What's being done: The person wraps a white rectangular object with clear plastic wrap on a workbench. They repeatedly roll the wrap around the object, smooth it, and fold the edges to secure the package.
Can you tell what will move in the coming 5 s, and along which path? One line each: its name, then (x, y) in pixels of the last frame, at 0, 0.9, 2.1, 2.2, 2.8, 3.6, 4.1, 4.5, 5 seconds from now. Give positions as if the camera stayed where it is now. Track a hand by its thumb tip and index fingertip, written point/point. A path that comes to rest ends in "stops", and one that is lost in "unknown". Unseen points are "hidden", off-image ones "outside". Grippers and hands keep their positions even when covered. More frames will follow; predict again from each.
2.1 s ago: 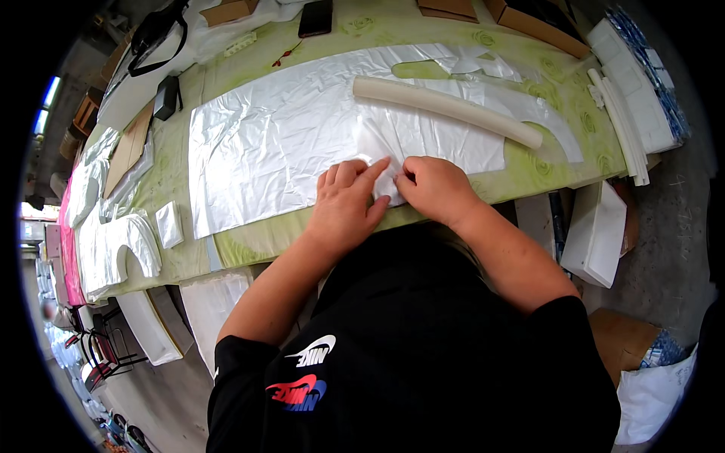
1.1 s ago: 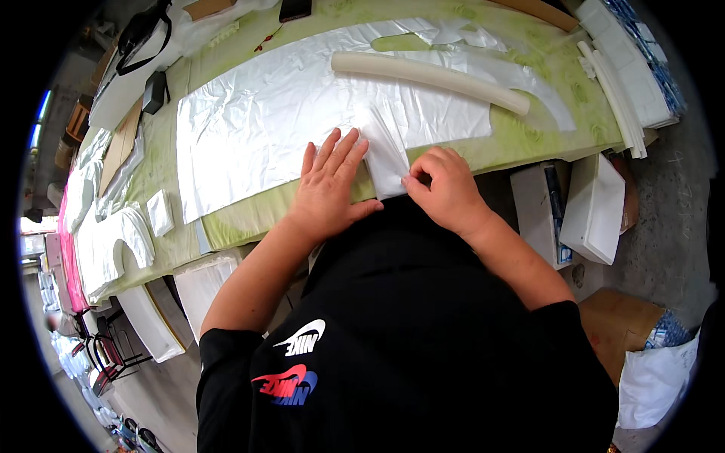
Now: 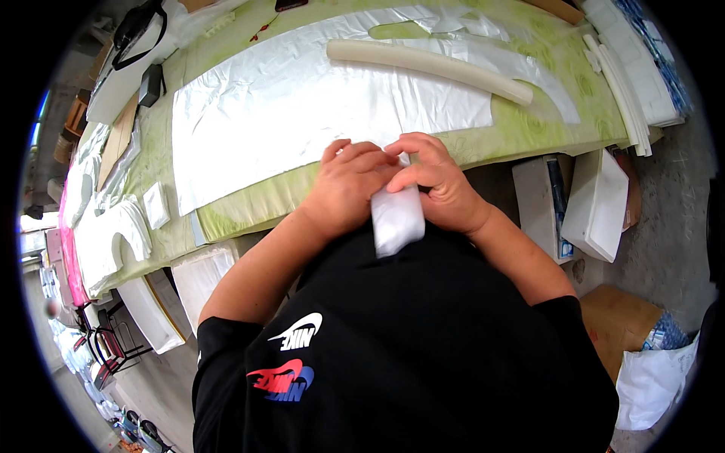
thin white plastic sheet: (397, 210) (388, 176) (372, 136) (378, 148) (382, 158) (374, 128) (377, 126) (335, 188) (314, 205)
left hand: (384, 191)/(392, 174) (357, 177)/(359, 127) (379, 186)/(367, 125) (374, 194)/(373, 137) (353, 175)/(369, 151) (367, 143)/(358, 124) (378, 178)/(368, 130) (330, 199)/(345, 197) (310, 204)/(294, 193)
right hand: (400, 194)/(391, 187) (388, 174)/(385, 167) (385, 164)/(390, 130) (392, 182)/(394, 149) (410, 177)/(399, 164) (394, 138)/(406, 143) (394, 132)/(390, 102) (356, 186)/(343, 159) (328, 178)/(324, 166)

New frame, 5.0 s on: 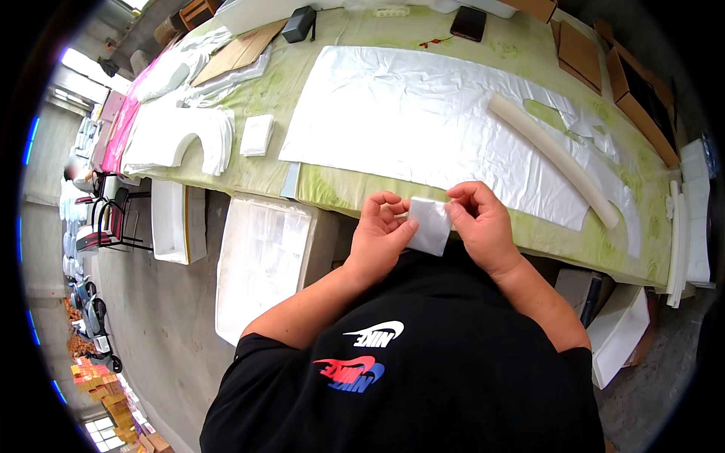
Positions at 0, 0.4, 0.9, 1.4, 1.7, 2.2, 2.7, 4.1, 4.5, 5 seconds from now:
cream cylindrical roller tube: (560, 155) (560, 155) (560, 155) (560, 155) (556, 155) (536, 158) (535, 164) (572, 165) stops
thin white plastic sheet: (428, 225) (267, 130) (270, 132) (274, 127) (262, 133) stops
thin white plastic sheet: (442, 128) (442, 128) (442, 128) (442, 128) (442, 128) (442, 128) (442, 128) (510, 160) (518, 145) (521, 134)
left hand: (415, 220)/(406, 203) (252, 133)/(259, 118) (263, 135)/(264, 126) (275, 129)/(269, 117) (258, 125)/(249, 107) (492, 173)/(511, 146) (564, 219)/(567, 199) (555, 203)/(548, 193) (563, 192)/(560, 188) (592, 160)/(581, 154)
right hand: (445, 208)/(446, 196) (450, 208)/(451, 199) (478, 206)/(478, 200) (487, 216)/(487, 210) (575, 194)/(585, 174) (526, 216)/(549, 184) (537, 234)/(537, 223) (559, 247)/(564, 237) (559, 215)/(567, 195) (570, 189)/(581, 160)

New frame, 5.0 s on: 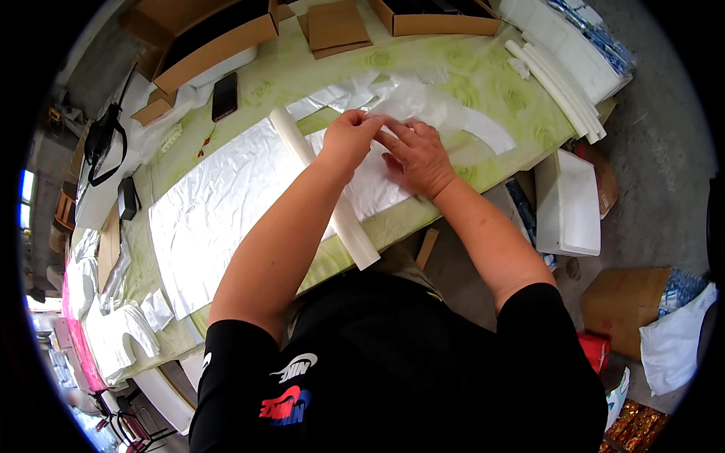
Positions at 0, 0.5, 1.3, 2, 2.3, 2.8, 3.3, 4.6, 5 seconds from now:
cream cylindrical roller tube: (315, 172) (315, 172) (283, 208) (238, 225) (216, 236) (205, 236) (170, 257) (154, 284) (198, 257)
thin white plastic sheet: (326, 145) (305, 188) (276, 178) (261, 184) (255, 200) (242, 215) (211, 231) (182, 255) (241, 212)
left hand: (383, 118)/(375, 120) (234, 181)/(230, 176) (295, 214)/(281, 177) (291, 233)/(285, 209) (267, 249)/(254, 224) (253, 239)/(258, 218) (239, 257)/(229, 234) (181, 267)/(149, 250) (240, 233)/(201, 211)
right hand: (392, 157)/(373, 129) (435, 119)/(446, 103) (334, 252)/(319, 237) (305, 190)/(292, 162) (284, 152)/(292, 121) (258, 274)/(244, 259) (257, 322)/(246, 317) (286, 308)/(274, 308) (279, 291)/(256, 248)

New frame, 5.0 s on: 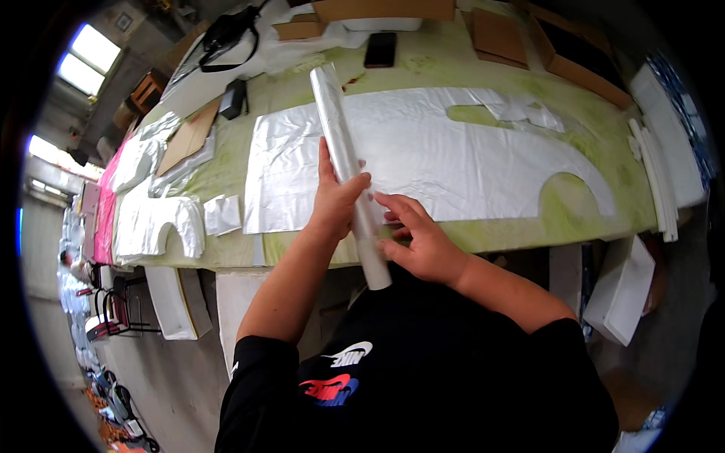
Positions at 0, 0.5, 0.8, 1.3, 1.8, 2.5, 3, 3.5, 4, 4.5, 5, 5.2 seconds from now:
cream cylindrical roller tube: (349, 176) (442, 197) (453, 204) (450, 205) (454, 205) (493, 259) (521, 329) (547, 281) (474, 175) (505, 186) (526, 161) (533, 160)
thin white plastic sheet: (344, 161) (436, 187) (444, 189) (443, 194) (446, 192) (443, 187) (447, 190) (461, 200) (457, 214) (459, 210) stops
left hand: (364, 177)/(325, 140) (417, 139)/(396, 108) (405, 132)/(388, 115) (413, 121)/(409, 119) (403, 118)/(412, 115) (401, 128)/(398, 122) (411, 126)/(410, 118) (447, 166)/(444, 132) (436, 254)/(470, 235) (435, 257)/(471, 243) stops
right hand: (383, 248)/(380, 198) (458, 260)/(464, 205) (481, 281)/(487, 228) (481, 280)/(484, 228) (479, 280)/(483, 227) (517, 344)/(525, 307) (533, 379)/(537, 358) (545, 343)/(558, 317) (519, 210)/(522, 178) (547, 229)/(551, 198) (552, 201)/(557, 172) (503, 229)/(497, 199)

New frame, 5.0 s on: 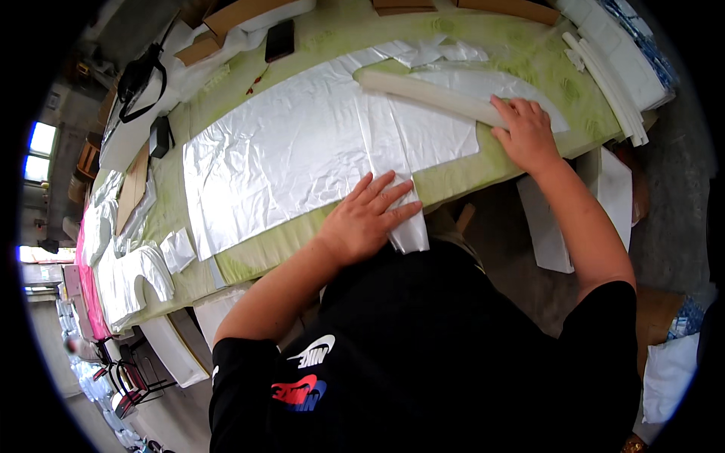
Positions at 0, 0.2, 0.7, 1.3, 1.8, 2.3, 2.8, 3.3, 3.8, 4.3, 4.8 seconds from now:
thin white plastic sheet: (391, 168) (390, 169) (398, 174) (401, 178) (403, 180) (400, 172) (401, 165) (388, 136) (384, 128) (418, 191) (422, 171)
left hand: (381, 225)/(416, 203) (379, 226)/(414, 203) (386, 218)/(396, 173) (385, 218)/(393, 164) (391, 219)/(401, 172) (390, 217)/(396, 174) (389, 205)/(393, 181) (383, 178)/(372, 168) (412, 188)/(393, 135) (393, 225)/(414, 186) (403, 191)/(400, 182)
right hand: (494, 133)/(489, 102) (446, 177)/(427, 148) (429, 214)/(400, 209) (419, 214)/(413, 211) (418, 211)/(414, 209) (417, 213)/(418, 210) (419, 190)/(417, 184) (398, 151)/(414, 153) (401, 151)/(413, 140) (439, 221)/(439, 204) (436, 194)/(441, 187)

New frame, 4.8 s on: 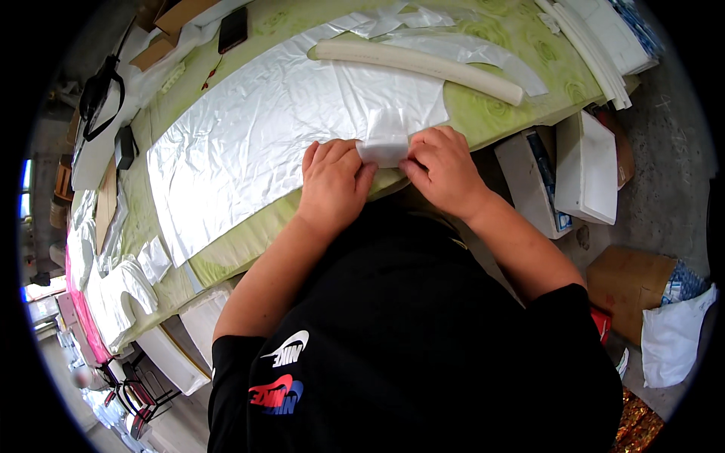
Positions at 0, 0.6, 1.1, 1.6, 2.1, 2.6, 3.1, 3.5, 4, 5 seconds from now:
cream cylindrical roller tube: (424, 63) (424, 63) (424, 63) (424, 63) (424, 63) (424, 63) (424, 63) (404, 62) (327, 93) (352, 123)
thin white plastic sheet: (385, 145) (389, 136) (383, 144) (334, 228) (202, 230) (161, 249) (155, 255) (147, 257) stops
thin white plastic sheet: (297, 120) (297, 120) (297, 120) (297, 120) (297, 120) (297, 120) (297, 120) (297, 120) (297, 120) (311, 102)
left hand: (371, 168)/(367, 159) (388, 159)/(381, 123) (359, 230)/(361, 203) (337, 208)/(350, 202) (214, 234)/(207, 217) (167, 252)/(164, 238) (163, 252)/(159, 241) (204, 199)/(196, 181) (351, 105)/(350, 86) (299, 68)/(310, 63)
right hand: (407, 168)/(411, 160) (406, 150)/(411, 142) (405, 153)/(400, 123) (353, 195)/(344, 169) (324, 179)/(319, 167) (330, 186)/(327, 180) (355, 175)/(349, 169) (456, 94)/(440, 63) (351, 159)/(346, 124) (374, 141)/(345, 105)

